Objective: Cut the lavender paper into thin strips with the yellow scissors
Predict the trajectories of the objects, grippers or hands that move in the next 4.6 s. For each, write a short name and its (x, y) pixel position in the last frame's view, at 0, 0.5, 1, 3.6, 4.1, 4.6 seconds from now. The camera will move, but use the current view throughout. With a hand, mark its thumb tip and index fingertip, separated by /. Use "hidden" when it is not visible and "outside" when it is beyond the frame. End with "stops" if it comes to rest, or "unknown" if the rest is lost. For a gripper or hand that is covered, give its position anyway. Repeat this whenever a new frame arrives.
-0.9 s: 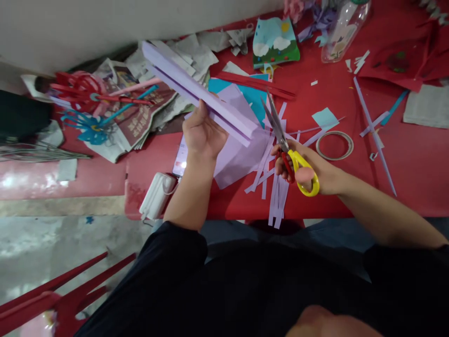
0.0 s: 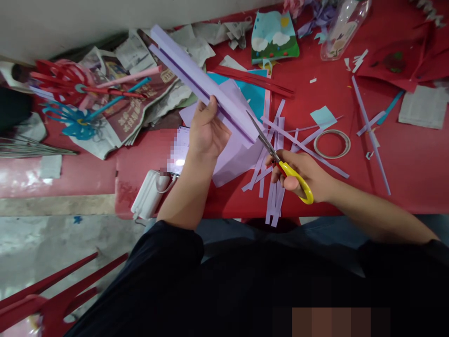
long folded lavender paper: (205, 87) (207, 72) (208, 74) (239, 91) (241, 87) (246, 90)
left hand: (215, 95)/(222, 93) (235, 107)/(229, 102) (238, 108)/(229, 94) (260, 133)/(257, 116) (260, 133)/(258, 117) (264, 139)/(262, 123)
right hand: (288, 189)/(267, 168) (288, 185)/(266, 168) (285, 179)/(270, 171) (274, 174)/(274, 172) unknown

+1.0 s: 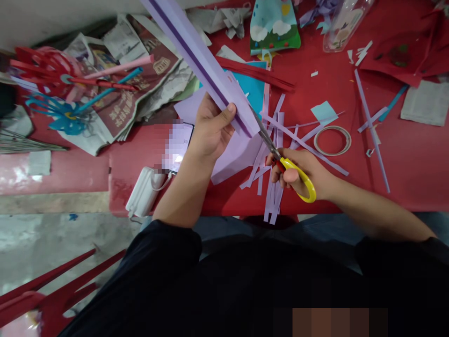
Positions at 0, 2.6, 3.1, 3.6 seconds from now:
long folded lavender paper: (203, 64) (236, 83) (239, 78) (244, 82)
left hand: (236, 102)/(227, 87) (259, 129)/(256, 111) (259, 129)/(257, 111) (263, 136)/(261, 118)
right hand: (285, 178)/(269, 168) (273, 171)/(273, 169) unknown

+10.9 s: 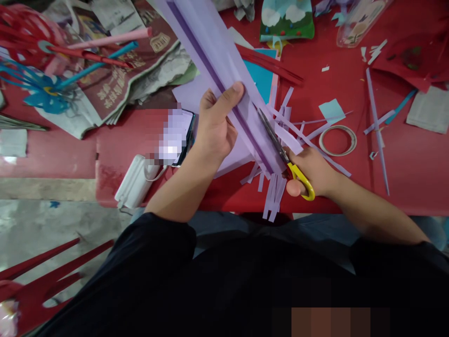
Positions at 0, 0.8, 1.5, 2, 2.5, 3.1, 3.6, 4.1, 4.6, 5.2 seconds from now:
yellow-handled scissors: hidden (288, 158) (292, 156) (290, 157) (290, 157) (291, 155) (290, 157) (279, 165) (283, 163) (299, 130)
long folded lavender paper: (228, 84) (229, 89) (232, 85) (232, 85) (231, 84) (230, 83) (232, 84) (242, 88) (202, 67) (225, 74)
left hand: (240, 83)/(241, 81) (244, 82)/(244, 83) (240, 95)/(236, 97) (244, 99)/(235, 101) (244, 98)/(247, 98) (247, 104)/(247, 103) (247, 103)/(249, 99) (255, 103)/(258, 101) (196, 55)/(194, 62) (182, 100)/(232, 83)

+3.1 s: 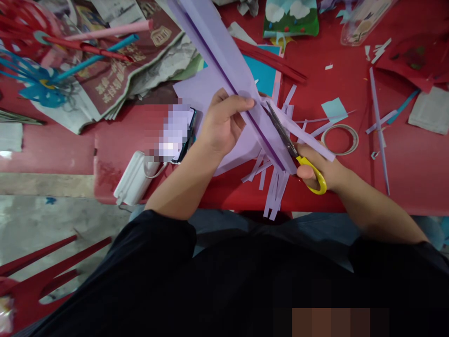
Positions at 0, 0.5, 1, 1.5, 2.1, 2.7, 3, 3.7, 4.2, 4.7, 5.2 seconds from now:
yellow-handled scissors: (294, 154) (293, 155) (282, 163) (286, 161) (303, 128) (333, 114) (323, 118) (302, 127) (297, 138) (309, 129) (329, 119)
long folded lavender paper: (234, 79) (237, 79) (247, 84) (205, 62) (230, 69) (294, 95) (293, 92) (265, 121) (276, 129) (288, 113) (311, 88)
left hand: (252, 100)/(251, 100) (251, 99)/(253, 96) (259, 100)/(262, 98) (200, 49)/(197, 56) (187, 94)/(236, 78) (291, 163)/(279, 142) (293, 165)/(286, 137) (249, 94)/(256, 104) (278, 121)/(263, 105) (277, 115)/(260, 102) (195, 133)/(158, 97)
right hand: (300, 179)/(295, 165) (304, 198)/(312, 169) (277, 171)/(288, 166) (281, 164)/(286, 161) (292, 134)/(287, 132) (299, 131)/(313, 113) (294, 133)/(308, 118) (277, 150)/(289, 128) (277, 162)/(287, 136) (287, 155)/(297, 128) (300, 142)/(312, 114)

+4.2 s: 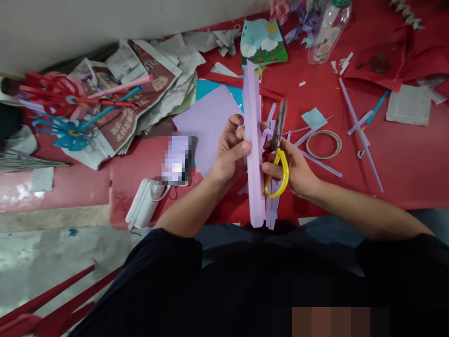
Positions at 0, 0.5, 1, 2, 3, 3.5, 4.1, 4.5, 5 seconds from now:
yellow-handled scissors: (275, 151) (284, 142) (299, 131) (299, 127) (294, 104) (265, 162) (268, 162) stops
long folded lavender paper: (255, 146) (262, 131) (278, 109) (281, 105) (255, 103) (189, 99) (190, 102) (195, 102) (203, 105)
left hand: (251, 141)/(242, 128) (251, 136)/(239, 125) (192, 157)/(160, 131) (189, 158)/(169, 141) (257, 141)/(253, 144) (196, 104)/(202, 114) (208, 111)/(215, 121) (220, 117)/(225, 131) (223, 121)/(224, 133)
right hand: (258, 175)/(268, 150) (267, 167)/(275, 141) (277, 154)/(286, 129) (278, 150)/(289, 126) (287, 115)/(287, 107) (277, 202)/(253, 173) (270, 195)/(261, 168) (273, 191)/(258, 170) (268, 183)/(261, 169)

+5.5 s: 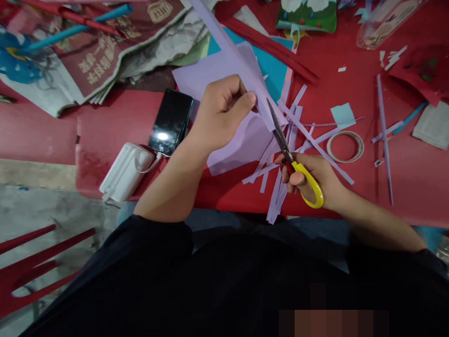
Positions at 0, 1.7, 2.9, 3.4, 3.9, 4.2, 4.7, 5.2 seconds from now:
yellow-handled scissors: (290, 158) (294, 161) (296, 160) (296, 160) (292, 158) (290, 157) (280, 148) (286, 143)
long folded lavender paper: (237, 61) (253, 79) (252, 81) (252, 82) (260, 77) (253, 70) (247, 62) (243, 63)
left hand: (263, 94)/(251, 109) (278, 125)/(265, 134) (281, 127)/(266, 134) (284, 126)/(265, 133) (260, 94)/(251, 110) (256, 87)/(247, 103) (249, 79)/(238, 95) (248, 84)/(239, 102)
right hand: (296, 176)/(277, 163) (295, 202)/(283, 175) (287, 175)/(280, 170) (288, 187)/(281, 174) unknown

